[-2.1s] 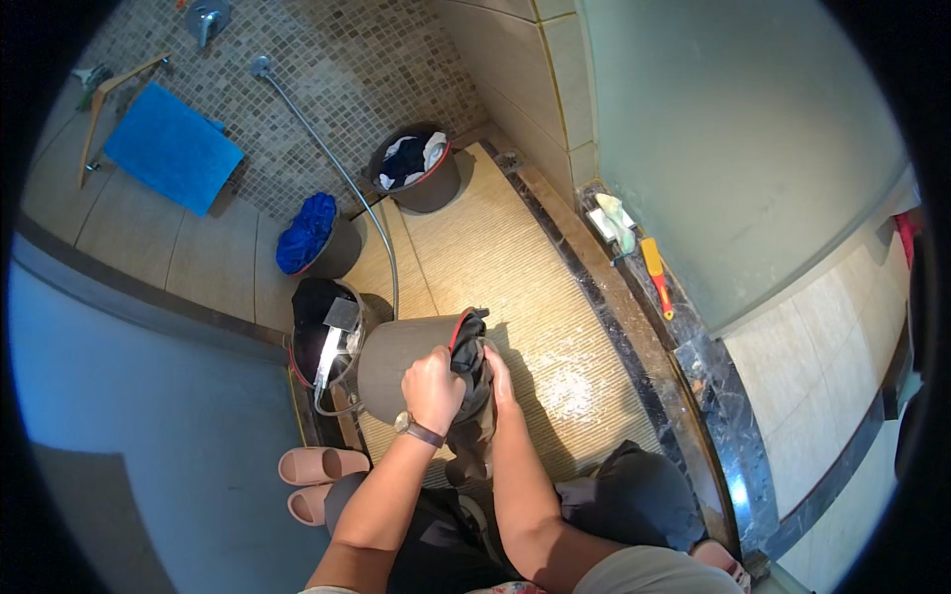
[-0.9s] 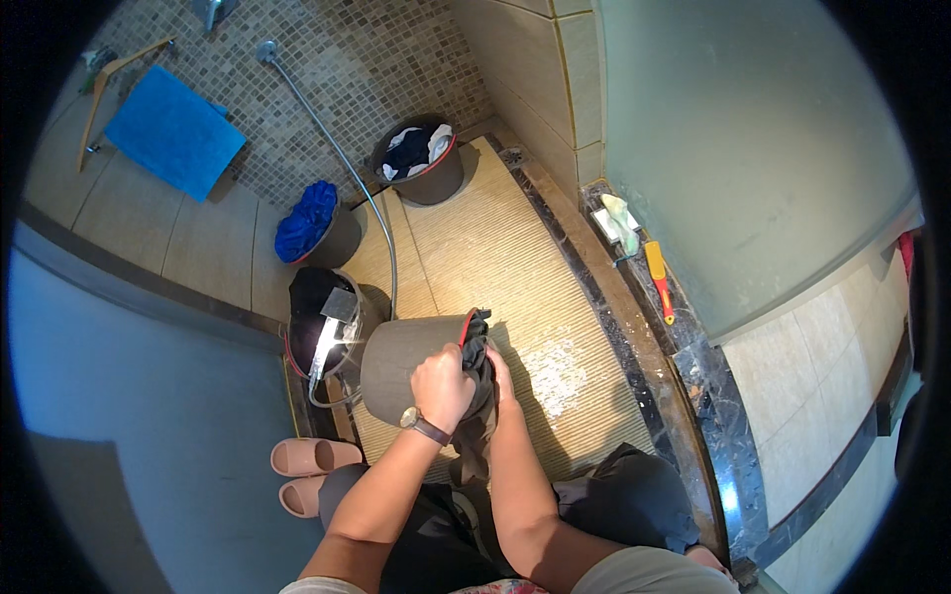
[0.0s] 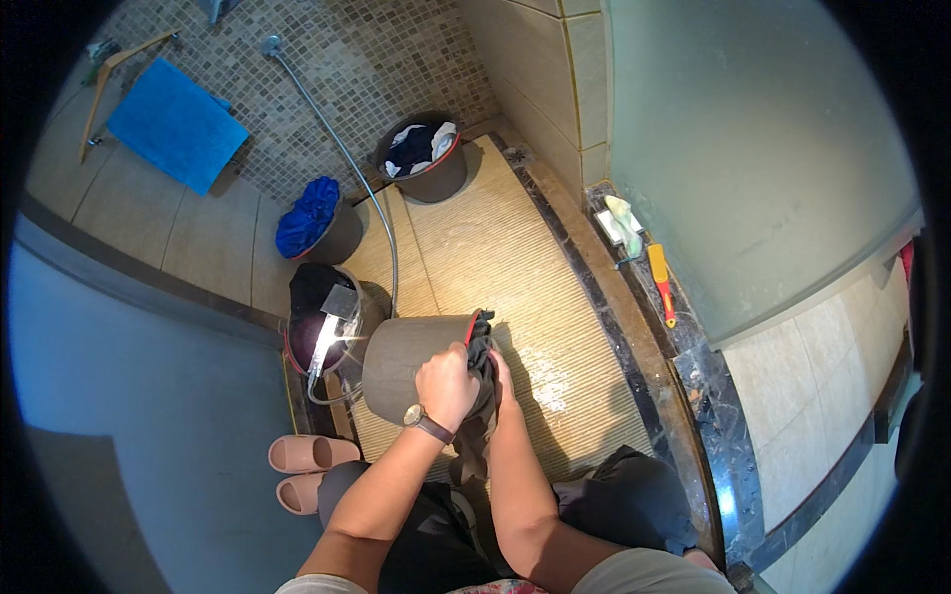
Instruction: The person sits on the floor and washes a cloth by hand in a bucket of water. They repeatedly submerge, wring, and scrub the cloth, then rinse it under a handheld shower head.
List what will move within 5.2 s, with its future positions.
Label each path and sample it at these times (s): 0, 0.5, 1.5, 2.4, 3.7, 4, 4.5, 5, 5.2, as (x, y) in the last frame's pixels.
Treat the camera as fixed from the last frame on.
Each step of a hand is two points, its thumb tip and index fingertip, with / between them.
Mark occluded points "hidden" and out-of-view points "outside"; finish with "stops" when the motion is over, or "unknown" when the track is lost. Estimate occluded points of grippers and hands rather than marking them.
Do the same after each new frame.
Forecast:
left hand: (460, 369)/(458, 366) (462, 370)/(460, 365) (468, 369)/(466, 364) (470, 371)/(467, 365) (482, 364)/(481, 360) (486, 365)/(484, 359) (485, 363)/(484, 357) (478, 365)/(475, 361) (479, 365)/(476, 361)
right hand: (489, 343)/(469, 342) (488, 346)/(467, 345) (493, 347)/(471, 347) (497, 347)/(474, 348) (503, 346)/(479, 350) (501, 347)/(479, 347) (506, 349)/(479, 347) (509, 343)/(481, 343) (513, 341)/(483, 340)

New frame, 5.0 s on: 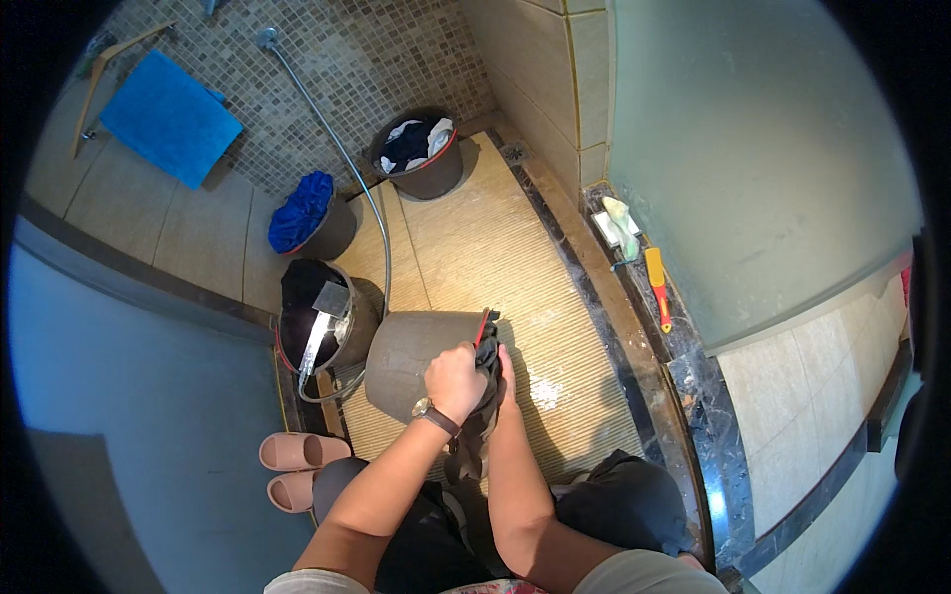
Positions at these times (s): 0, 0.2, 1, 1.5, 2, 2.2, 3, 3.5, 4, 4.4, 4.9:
gray bucket with red handle: (425, 365) (429, 365) (501, 327) (495, 325) (496, 320) (487, 315) stops
brown cloth: (489, 394) (492, 390) (503, 326) (503, 331) (491, 321) (490, 313) (475, 302) stops
square chrome shower head with hose: (328, 309) (328, 309) (328, 309) (328, 309) (328, 309) (328, 309) (260, 254) (228, 128) (225, 78) (244, 110) (333, 140)
left hand: (471, 367)/(468, 363) (472, 366)/(469, 362) (460, 343)/(462, 332) (448, 358)/(451, 349) (451, 345)/(455, 355) (392, 328)/(389, 330) (267, 291)/(262, 300) (229, 135)/(224, 150) (231, 66)/(232, 76) (242, 110)/(239, 119) (304, 180)/(299, 184)
right hand: (503, 344)/(475, 343) (507, 342)/(477, 340) (508, 280)/(525, 284) (570, 279)/(602, 276) (500, 301)/(528, 287) (494, 286)/(504, 258) (465, 275)/(479, 267) (225, 145)/(232, 153) (238, 44)/(247, 39) (233, 21)/(235, 22) (335, 94)/(317, 109)

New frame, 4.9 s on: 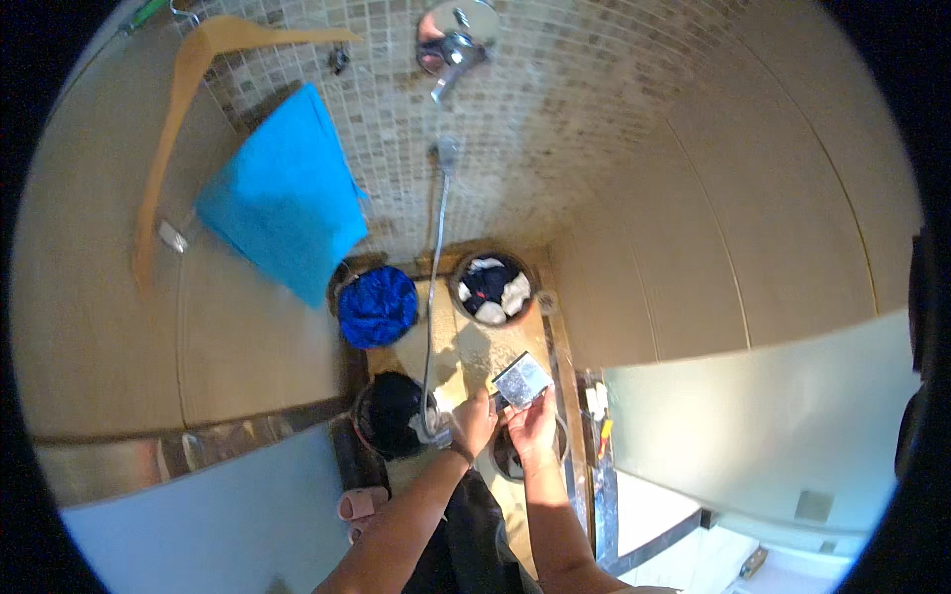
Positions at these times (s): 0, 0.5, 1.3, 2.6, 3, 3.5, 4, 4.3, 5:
square chrome shower head with hose: (519, 383) (526, 470) (540, 461) (533, 455) (536, 445) (519, 442) (515, 441) (503, 423) (503, 426)
left hand: (493, 403)/(484, 399) (509, 490)/(498, 485) (542, 472)/(536, 470) (528, 441)/(532, 443) (529, 445)/(532, 446) (525, 454)/(523, 453) (523, 448)/(520, 444) (508, 429)/(505, 424) (510, 429)/(504, 425)
right hand: (552, 385)/(531, 379) (548, 472)/(536, 471) (557, 468)/(544, 463) (536, 468)/(527, 464) (538, 456)/(530, 456) (534, 447)/(517, 457) (529, 443)/(528, 437) (516, 445)/(525, 429) (512, 449)/(521, 438)

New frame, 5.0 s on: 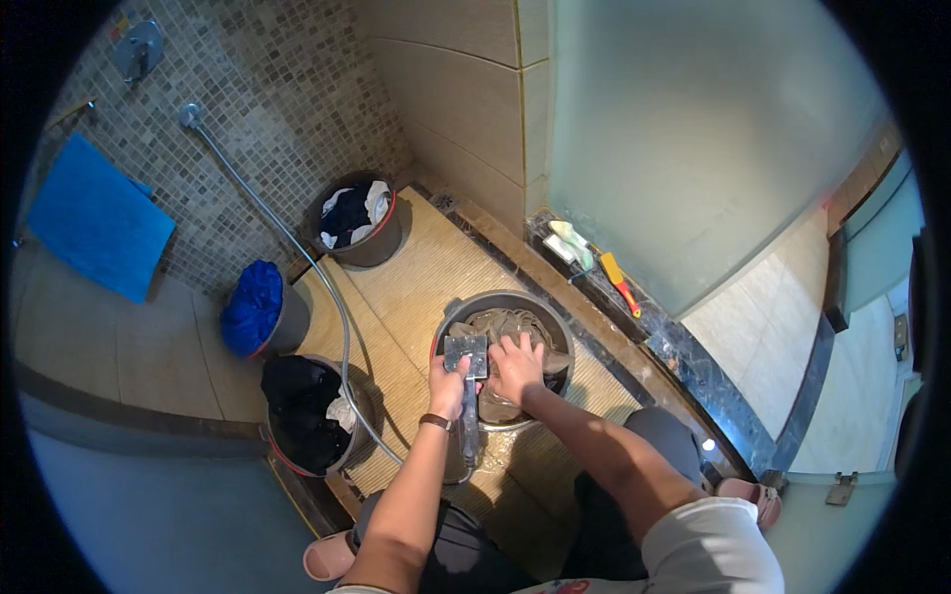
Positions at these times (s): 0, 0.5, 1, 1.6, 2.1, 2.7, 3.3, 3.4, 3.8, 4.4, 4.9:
square chrome shower head with hose: (467, 359) (465, 362) (480, 369) (515, 395) (503, 390) (488, 372) (481, 384) (479, 381) (489, 384) (493, 395) (495, 396)
left hand: (467, 354)/(460, 354) (461, 356)/(457, 359) (472, 366)/(470, 369) (506, 391)/(506, 387) (497, 383)/(499, 382) (450, 353)/(475, 356) (450, 358)/(475, 359) (454, 352)/(474, 358) (470, 354)/(483, 369) (476, 365)/(490, 373) (477, 368)/(492, 378)
right hand: (494, 382)/(496, 358) (494, 400)/(495, 372) (497, 398)/(489, 383) (511, 365)/(482, 367) (505, 359)/(479, 358) (503, 365)/(476, 381) (493, 371)/(467, 393) (493, 370)/(469, 390) (511, 355)/(479, 363) (491, 362)/(482, 364) (496, 366)/(482, 367)

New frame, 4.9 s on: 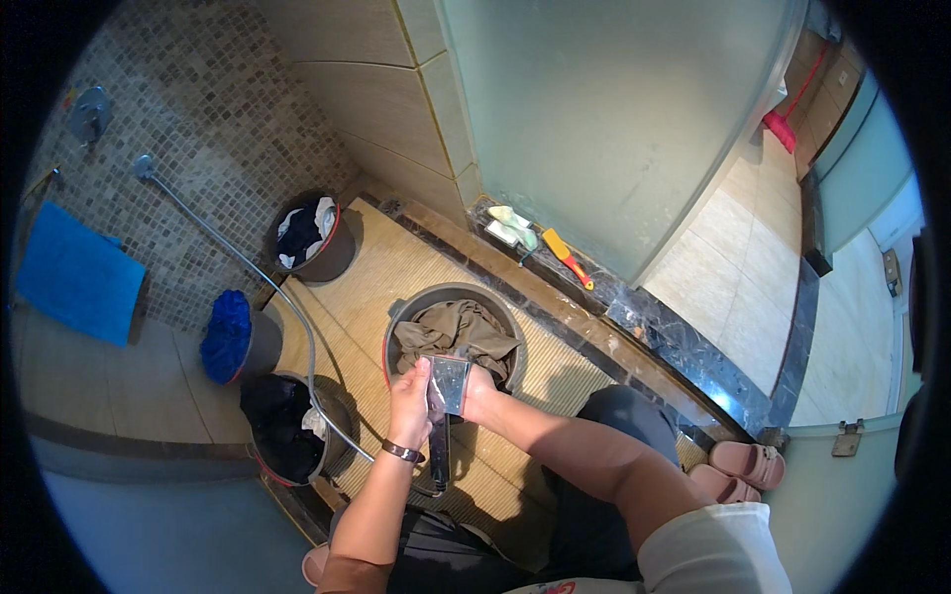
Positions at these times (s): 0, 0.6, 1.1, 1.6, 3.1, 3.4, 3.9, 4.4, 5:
brown cloth: (456, 336) (456, 336) (456, 336) (456, 336) (457, 359) (476, 386) (468, 387) (471, 386) (455, 395)
square chrome shower head with hose: (447, 386) (451, 388) (453, 388) (453, 388) (398, 340) (406, 337) (403, 337) (419, 331) (401, 336)
left hand: (422, 360)/(440, 369) (425, 362)/(440, 374) (425, 362)/(439, 376) (426, 361)/(437, 377) (417, 380)/(401, 381) (425, 381)/(407, 382) (414, 382)/(396, 371) (422, 375)/(406, 362) (410, 380)/(395, 371)
right hand: (447, 356)/(431, 359) (451, 359)/(435, 362) (456, 358)/(439, 361) (459, 362)/(437, 362) (436, 344)/(450, 313) (459, 386)/(468, 355) (452, 356)/(469, 341) (445, 416)/(453, 395) (444, 363)/(458, 357)

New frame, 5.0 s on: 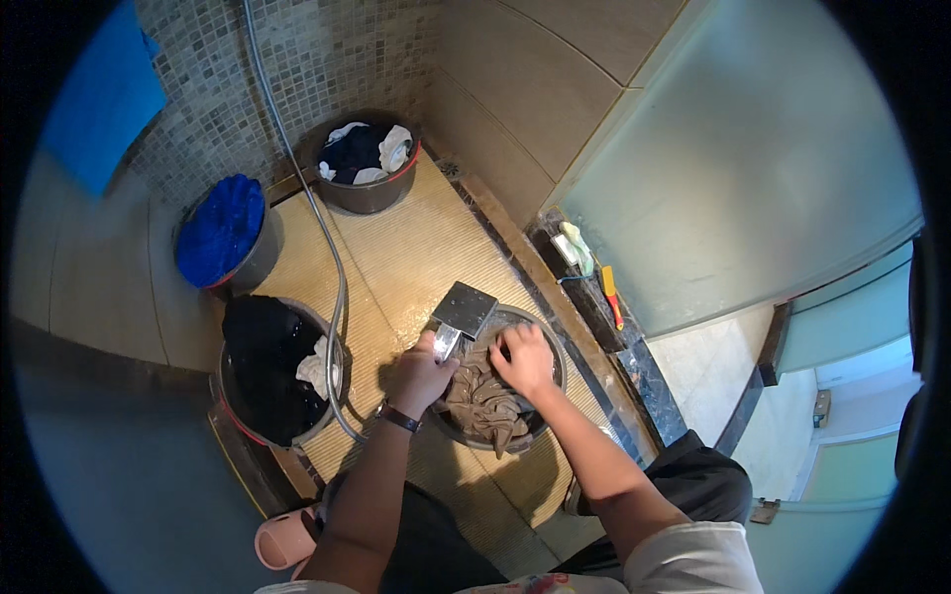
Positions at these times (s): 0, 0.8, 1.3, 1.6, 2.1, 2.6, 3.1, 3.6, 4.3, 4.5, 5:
brown cloth: (489, 389) (494, 408) (495, 397) (498, 397) (501, 411) (490, 403) (489, 399) (503, 388) (493, 362) stops
square chrome shower head with hose: (464, 313) (487, 334) (476, 320) (473, 322) (473, 332) (468, 319) (473, 333) (477, 327) (455, 316) (458, 319) (448, 309)
left hand: (461, 363)/(441, 347) (474, 377)/(457, 359) (465, 376)/(446, 362) (461, 371)/(441, 363) (461, 379)/(444, 358) (456, 368)/(444, 350) (461, 376)/(444, 357) (462, 377)/(445, 350) (448, 363)/(427, 356) (451, 369)/(432, 361) (447, 356)/(428, 344)
right hand: (494, 355)/(505, 353) (490, 357)/(500, 359) (520, 358)/(537, 373) (494, 357)/(520, 331) (481, 363)/(498, 349) (500, 352)/(518, 366) (490, 372)/(499, 394) (494, 327)/(512, 325) (527, 348)/(549, 320) (500, 372)/(519, 341) (506, 342)/(522, 335)

